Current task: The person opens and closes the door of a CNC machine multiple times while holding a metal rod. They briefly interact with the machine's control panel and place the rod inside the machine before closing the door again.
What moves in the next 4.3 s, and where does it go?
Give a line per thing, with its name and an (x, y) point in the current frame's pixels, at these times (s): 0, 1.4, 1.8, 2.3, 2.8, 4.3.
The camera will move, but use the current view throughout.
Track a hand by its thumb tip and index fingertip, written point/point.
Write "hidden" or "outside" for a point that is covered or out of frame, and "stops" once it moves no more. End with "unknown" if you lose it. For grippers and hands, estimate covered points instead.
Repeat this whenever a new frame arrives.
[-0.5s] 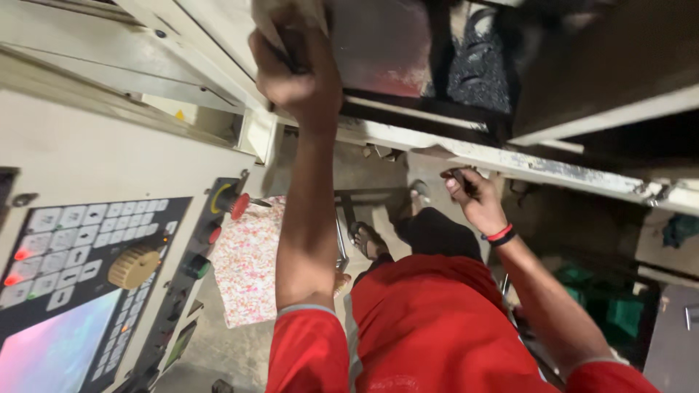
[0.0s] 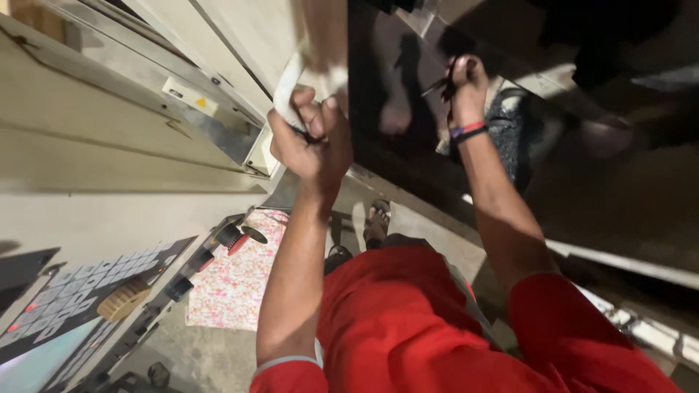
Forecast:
cream sliding machine door with white handle: (278, 55) (264, 29) (255, 22) (248, 15) (246, 6) (266, 59)
metal rod: (439, 83) (460, 15) (438, 9) (452, 28) (448, 41) hidden
machined metal rod: hidden outside outside outside outside (461, 33)
left hand: (326, 96)/(307, 96) (309, 90)/(286, 83) (302, 86)/(280, 78) (301, 86)/(278, 79) (305, 86)/(284, 82) (299, 78)/(278, 69)
right hand: (461, 53)/(454, 57) outside outside outside outside (444, 20)/(446, 15)

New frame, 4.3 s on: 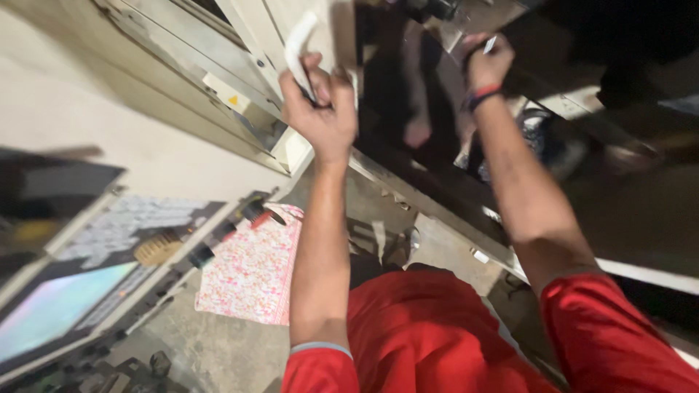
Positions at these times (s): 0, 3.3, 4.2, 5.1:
cream sliding machine door with white handle: (306, 49) hidden (526, 226) (526, 226)
cream sliding machine door with dark windows: hidden (625, 227) outside outside
machined metal rod: (489, 45) hidden outside outside
left hand: (334, 69)/(316, 59) (504, 185)/(468, 169) outside outside
right hand: (474, 32)/(475, 27) outside outside outside

